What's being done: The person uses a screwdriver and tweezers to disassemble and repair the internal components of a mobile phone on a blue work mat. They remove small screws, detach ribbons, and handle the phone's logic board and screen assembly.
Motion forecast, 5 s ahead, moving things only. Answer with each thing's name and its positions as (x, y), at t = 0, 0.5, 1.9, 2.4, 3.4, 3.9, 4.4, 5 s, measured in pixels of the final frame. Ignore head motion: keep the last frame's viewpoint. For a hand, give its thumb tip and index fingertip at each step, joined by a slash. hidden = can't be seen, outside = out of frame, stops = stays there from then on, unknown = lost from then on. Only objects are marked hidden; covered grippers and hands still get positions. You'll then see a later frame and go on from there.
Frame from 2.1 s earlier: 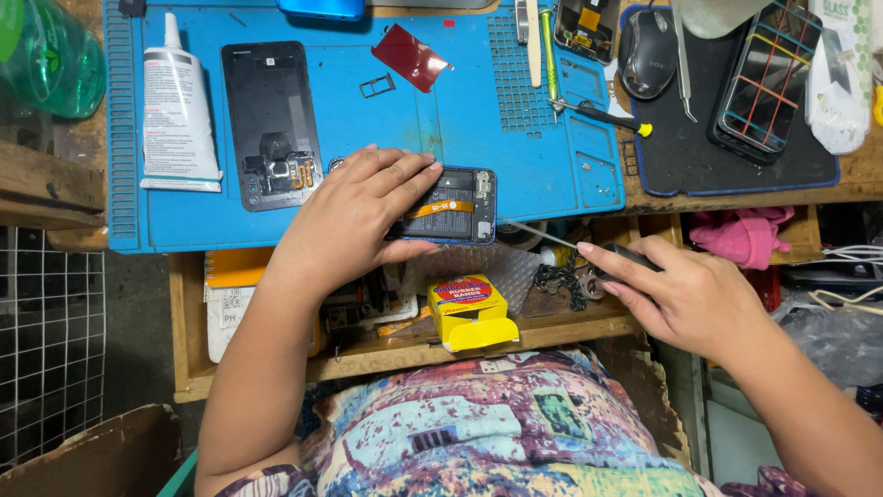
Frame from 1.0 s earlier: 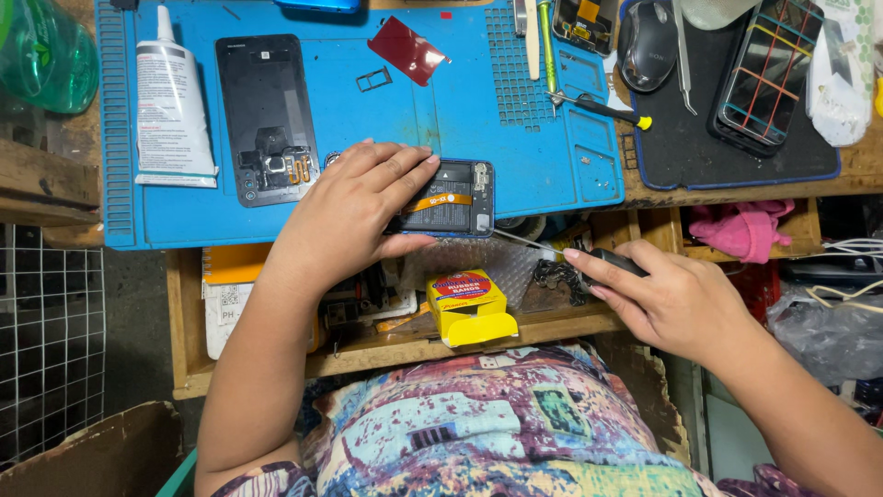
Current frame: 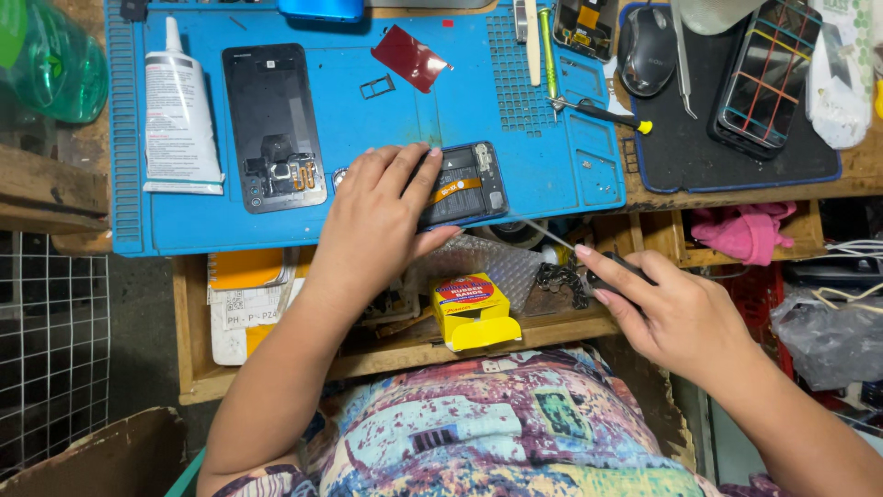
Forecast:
left hand: (451, 233)/(433, 151) (471, 230)/(434, 155) stops

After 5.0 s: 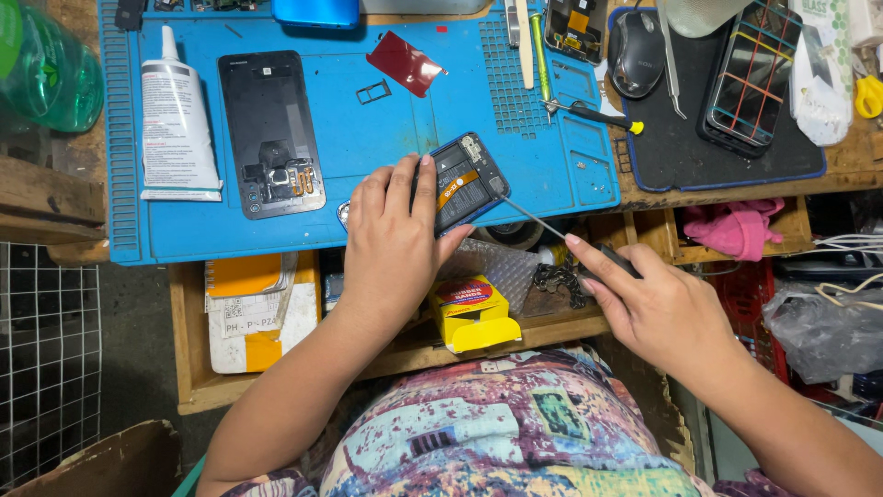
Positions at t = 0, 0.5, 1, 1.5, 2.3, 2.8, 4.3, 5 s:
black electric rotary tool with long metal rod: (593, 257) (572, 269) (573, 268) (584, 263) (571, 268) (569, 268) (516, 259) (475, 246)
left hand: (465, 232)/(425, 159) (464, 234)/(423, 159) (465, 235)/(422, 159) (465, 236)/(423, 159) (465, 241)/(422, 158) (464, 244)/(421, 157) (446, 197)/(434, 146) (404, 138)/(430, 133)
right hand: (585, 291)/(568, 241) (569, 302)/(547, 253) (570, 303)/(548, 254) (579, 297)/(559, 247) (567, 303)/(546, 255) (565, 302)/(542, 254) (520, 283)/(506, 222) (472, 277)/(467, 213)

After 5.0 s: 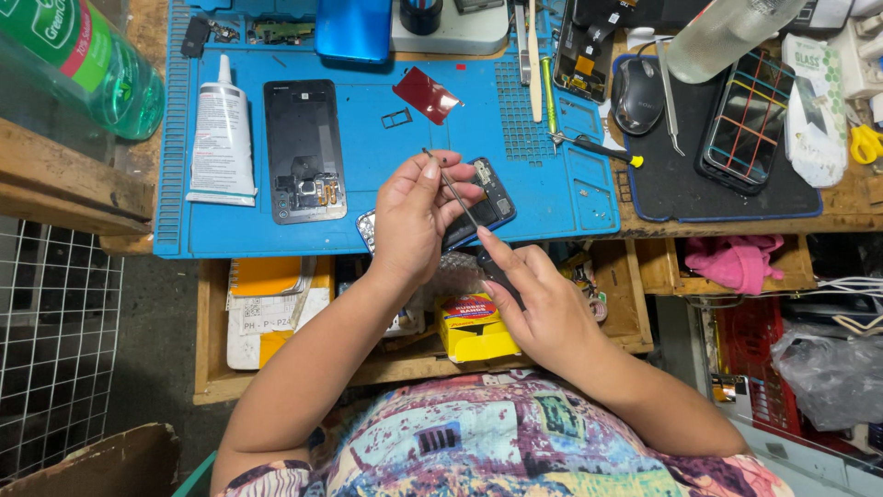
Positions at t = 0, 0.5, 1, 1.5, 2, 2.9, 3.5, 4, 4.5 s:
black electric rotary tool with long metal rod: (491, 260) (492, 260) (494, 263) (503, 273) (496, 260) (494, 291) (543, 301) (558, 298) (547, 302)
left hand: (431, 161)/(455, 158) (429, 158)/(453, 161) (430, 159)/(454, 160) (427, 154)/(453, 145) (444, 163)/(463, 160) (415, 148)/(435, 146) (456, 252)/(460, 193) (445, 260)/(447, 193) (444, 258)/(448, 194)
right hand: (487, 289)/(485, 229) (488, 292)/(488, 232) (490, 294)/(489, 234) (499, 301)/(500, 242) (493, 283)/(492, 225) (496, 310)/(491, 252) (550, 323)/(534, 273) (565, 328)/(541, 274) (555, 335)/(531, 282)

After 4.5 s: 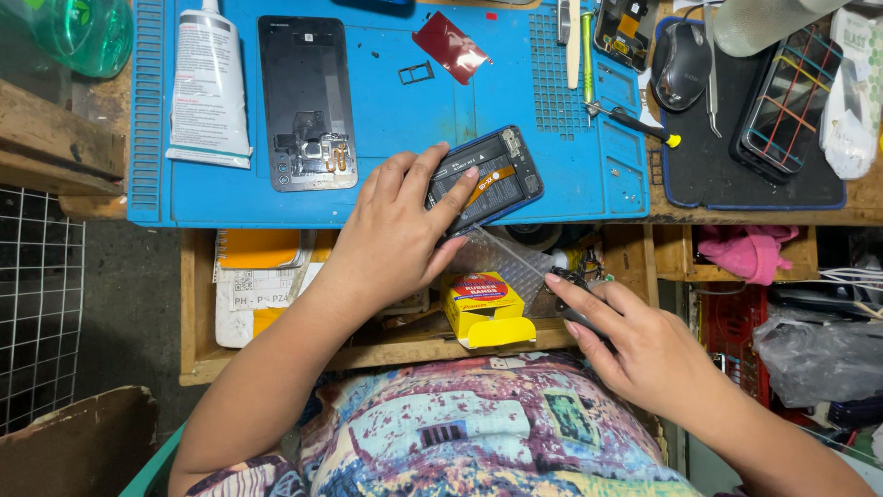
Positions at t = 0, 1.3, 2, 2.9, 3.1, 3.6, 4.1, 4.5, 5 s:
black electric rotary tool with long metal rod: (568, 297) (561, 303) (574, 295) (597, 288) (606, 289) (607, 285) (605, 282) (605, 279) (609, 262)
right hand: (574, 333)/(553, 275) (565, 339)/(545, 284) (575, 330)/(558, 274) (595, 323)/(584, 265) (606, 319)/(595, 262) (605, 317)/(597, 258) (605, 316)/(598, 257) (602, 310)/(596, 252) (601, 288)/(600, 230)

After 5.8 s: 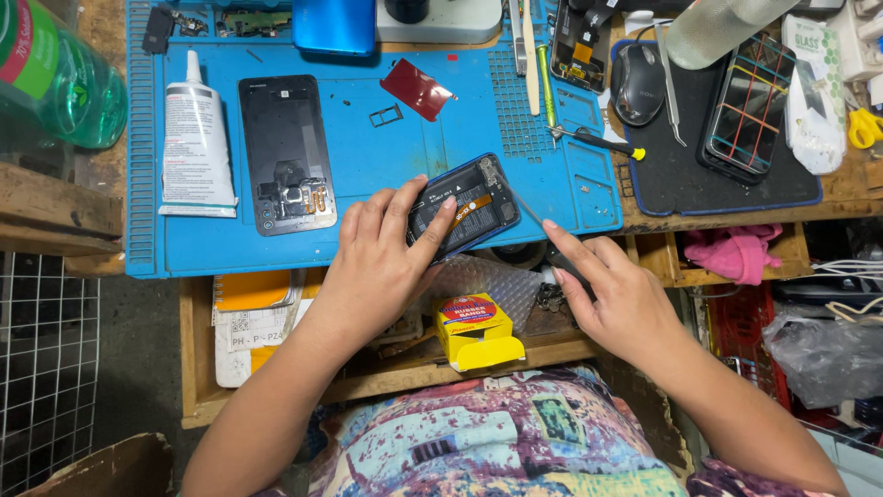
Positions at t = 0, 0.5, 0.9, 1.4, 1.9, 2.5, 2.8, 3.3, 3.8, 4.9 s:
opened phone with orange ribbon cable: (446, 213) (446, 214) (446, 214) (447, 219) (438, 220) (432, 219) (429, 218) (424, 216) (433, 217) (450, 219)
black electric rotary tool with long metal rod: (563, 254) (558, 254) (560, 251) (616, 239) (578, 259) (454, 219) (459, 220) (464, 215) (472, 220) (783, 125)
left hand: (433, 267)/(451, 202) (434, 268)/(450, 203) (434, 268)/(451, 203) (435, 271)/(449, 204) (438, 272)/(452, 193) (454, 274)/(437, 224) (463, 275)/(452, 229) (462, 278)/(459, 231) (461, 281)/(451, 239) (466, 264)/(459, 201)
right hand: (559, 277)/(550, 222) (552, 277)/(543, 222) (552, 276)/(545, 220) (606, 259)/(621, 196) (574, 260)/(555, 228) (439, 224)/(437, 199) (488, 178)/(461, 144) (519, 79)/(494, 76) (624, 5)/outside (800, 101)/outside

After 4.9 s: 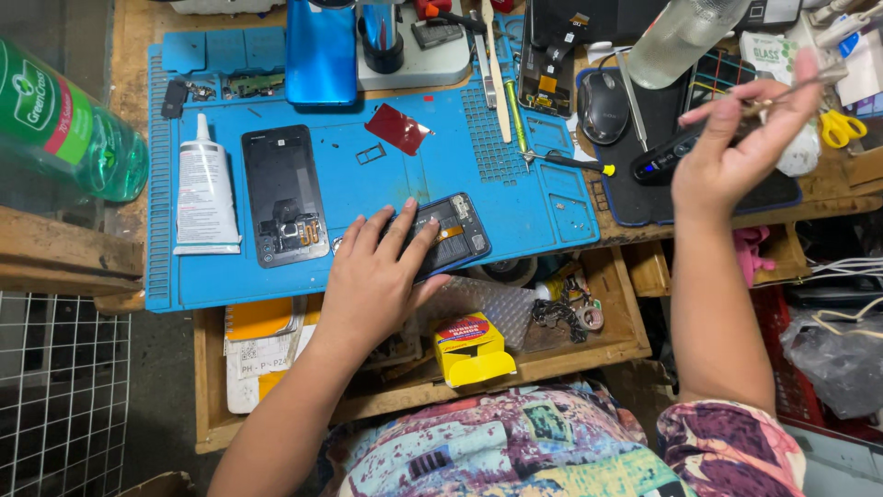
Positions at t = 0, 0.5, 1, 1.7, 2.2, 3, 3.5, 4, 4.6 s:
opened phone with orange ribbon cable: (425, 239) (422, 237) (417, 240) (411, 242) (408, 244) stops
black electric rotary tool with long metal rod: (717, 127) (695, 74) (683, 84) stops
black screwdriver with yellow cap: (571, 163) (571, 163) (571, 163) (560, 167) (501, 170) (576, 107) (467, 190) (391, 230) (442, 168)
thin green screwdriver: (517, 119) (517, 119) (517, 119) (507, 122) (491, 135) stops
left hand: (444, 280)/(431, 221) (438, 281)/(427, 223) (435, 282)/(424, 223) (429, 281)/(424, 226) (420, 283)/(420, 229) (424, 282)/(421, 228) (434, 287)/(418, 228) (421, 269)/(412, 243) (428, 281)/(423, 230)
right hand: (735, 105)/(809, 66) (666, 61)/(753, 19) (658, 134)/(713, 117) (599, 169)/(606, 160) (520, 163)/(522, 149) (563, 114)/(564, 112) (471, 202)/(509, 115) (412, 247)/(411, 169) (454, 179)/(483, 116)

